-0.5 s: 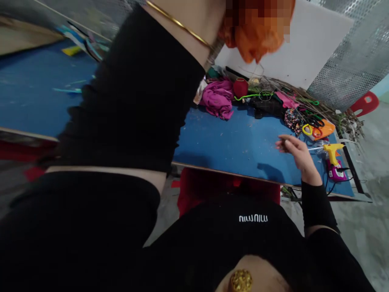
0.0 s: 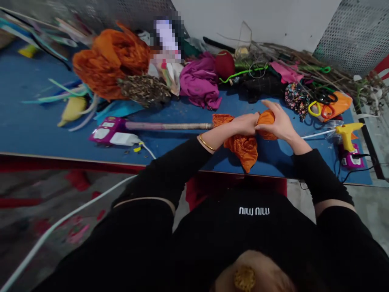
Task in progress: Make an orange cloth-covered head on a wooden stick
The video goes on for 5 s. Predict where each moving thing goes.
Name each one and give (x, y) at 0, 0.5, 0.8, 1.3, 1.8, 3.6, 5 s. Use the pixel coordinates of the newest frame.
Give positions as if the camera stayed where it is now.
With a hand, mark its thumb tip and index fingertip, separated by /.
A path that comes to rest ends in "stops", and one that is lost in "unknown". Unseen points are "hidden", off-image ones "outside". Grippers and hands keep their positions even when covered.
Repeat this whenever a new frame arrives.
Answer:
left hand: (258, 134)/(260, 121) (254, 130)/(255, 128) (257, 129)/(256, 126) (255, 130)/(256, 124) (258, 127)/(259, 125) unknown
right hand: (254, 126)/(260, 103) (259, 113)/(260, 116) (272, 102)/(263, 110) (256, 105)/(263, 113) (250, 117)/(260, 115) (257, 110)/(264, 118) (287, 111)/(275, 103)

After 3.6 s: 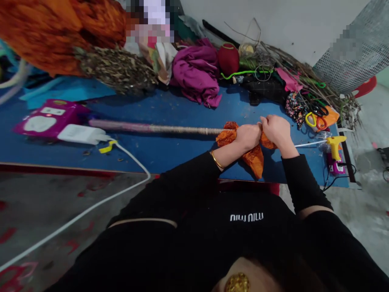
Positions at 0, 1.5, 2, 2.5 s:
wooden stick with orange cloth-covered head: (246, 141) (246, 137) (273, 119) (263, 120)
right hand: (262, 116)/(265, 123) (294, 122)/(279, 111) (302, 117)/(328, 76) (295, 118)/(310, 95)

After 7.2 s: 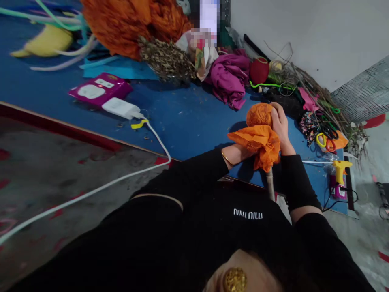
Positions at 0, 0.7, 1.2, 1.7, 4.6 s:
wooden stick with orange cloth-covered head: (263, 138) (260, 142) (259, 144) (260, 146) (327, 98)
right hand: (273, 107)/(269, 109) (282, 155)/(272, 152) (314, 159)/(312, 152) (284, 129)/(280, 133) outside/(349, 97)

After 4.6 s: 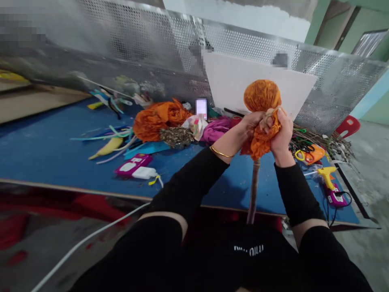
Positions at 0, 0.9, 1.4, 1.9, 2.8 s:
wooden stick with orange cloth-covered head: (261, 126) (250, 137) stops
left hand: (269, 114)/(269, 110) (258, 117)/(257, 125) (257, 117)/(258, 127) unknown
right hand: (277, 113)/(267, 122) (235, 167)/(235, 167) (253, 145)/(255, 137) (265, 150)/(264, 154) (250, 151)/(247, 149)

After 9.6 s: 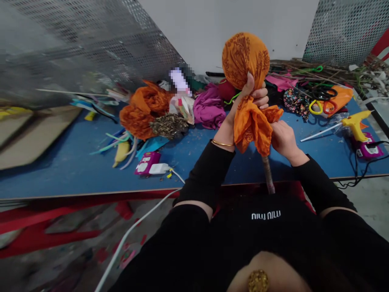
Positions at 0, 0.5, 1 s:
left hand: (252, 72)/(253, 83) (254, 69)/(249, 89) (252, 73)/(250, 90)

